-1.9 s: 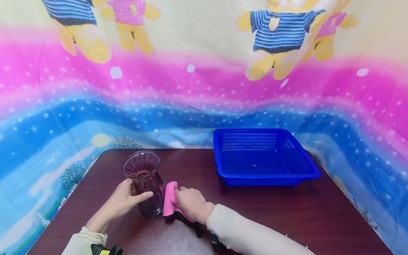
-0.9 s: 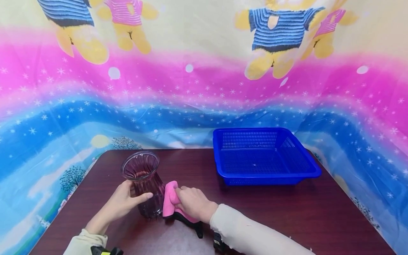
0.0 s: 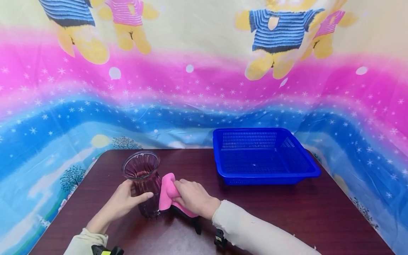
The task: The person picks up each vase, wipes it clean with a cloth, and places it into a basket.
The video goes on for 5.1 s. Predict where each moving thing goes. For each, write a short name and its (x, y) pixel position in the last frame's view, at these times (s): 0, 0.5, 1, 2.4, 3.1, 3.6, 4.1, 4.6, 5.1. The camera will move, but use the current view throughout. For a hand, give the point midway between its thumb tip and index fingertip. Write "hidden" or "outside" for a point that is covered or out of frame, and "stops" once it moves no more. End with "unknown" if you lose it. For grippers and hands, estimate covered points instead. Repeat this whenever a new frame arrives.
pink and black cloth: (170, 193) (170, 190) (167, 183) (166, 183) (166, 185) (167, 188) (170, 193) (172, 197) (174, 201)
right hand: (175, 195) (175, 191) (172, 186) (170, 187) (171, 188) (172, 192) (174, 196) (177, 199) (180, 203)

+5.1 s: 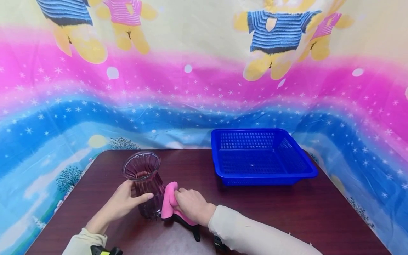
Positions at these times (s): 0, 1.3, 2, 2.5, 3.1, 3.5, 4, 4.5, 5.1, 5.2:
pink and black cloth: (171, 201) (170, 194) (165, 183) (164, 182) (164, 184) (166, 187) (169, 193) (171, 198) (173, 201) (173, 201)
right hand: (178, 203) (175, 196) (169, 186) (167, 186) (168, 187) (170, 191) (174, 197) (178, 200) (179, 203) (179, 204)

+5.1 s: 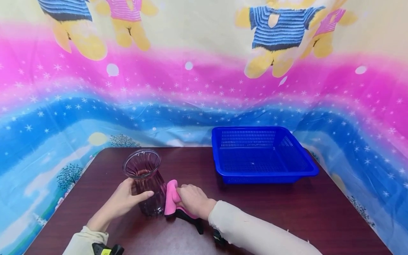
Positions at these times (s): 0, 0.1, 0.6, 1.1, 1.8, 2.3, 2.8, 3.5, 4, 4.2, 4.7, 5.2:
pink and black cloth: (173, 199) (174, 199) (173, 199) (173, 199) (173, 199) (173, 198) (173, 198) (172, 199) (172, 199) (172, 198) (171, 193) (167, 184)
right hand: (179, 202) (180, 202) (180, 203) (181, 202) (180, 201) (180, 202) (180, 201) (180, 202) (180, 202) (179, 201) (176, 195) (171, 186)

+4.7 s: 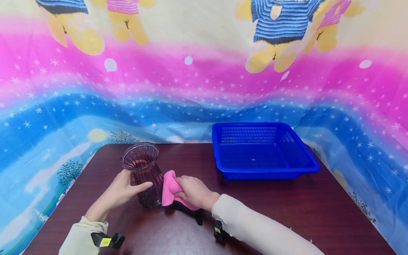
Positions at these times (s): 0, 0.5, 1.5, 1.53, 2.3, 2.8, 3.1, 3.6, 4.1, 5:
pink and black cloth: (171, 190) (167, 181) (164, 176) (164, 176) (165, 180) (168, 187) (171, 191) (172, 193) (172, 193) (169, 187)
right hand: (176, 192) (171, 183) (166, 178) (166, 178) (169, 184) (173, 191) (176, 194) (179, 198) (178, 197) (175, 190)

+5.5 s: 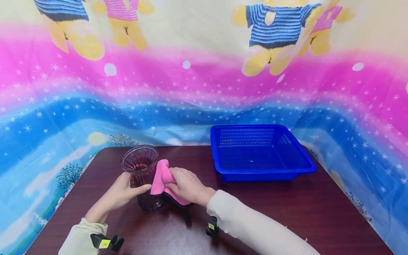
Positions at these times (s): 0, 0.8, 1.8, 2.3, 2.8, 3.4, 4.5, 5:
pink and black cloth: (163, 180) (161, 177) (167, 187) (170, 192) (171, 193) (171, 193) (167, 187) (164, 180)
right hand: (169, 183) (166, 180) (171, 191) (176, 196) (177, 198) (176, 197) (172, 190) (168, 182)

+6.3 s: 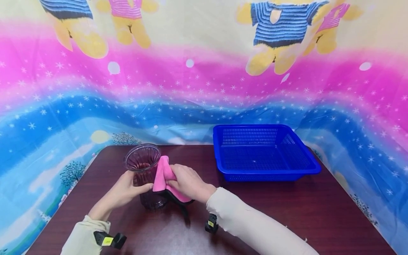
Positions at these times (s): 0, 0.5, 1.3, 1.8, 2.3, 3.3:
pink and black cloth: (164, 177) (167, 182) (171, 190) (172, 193) (172, 194) (171, 190)
right hand: (169, 180) (172, 186) (177, 194) (178, 196) (178, 197) (176, 192)

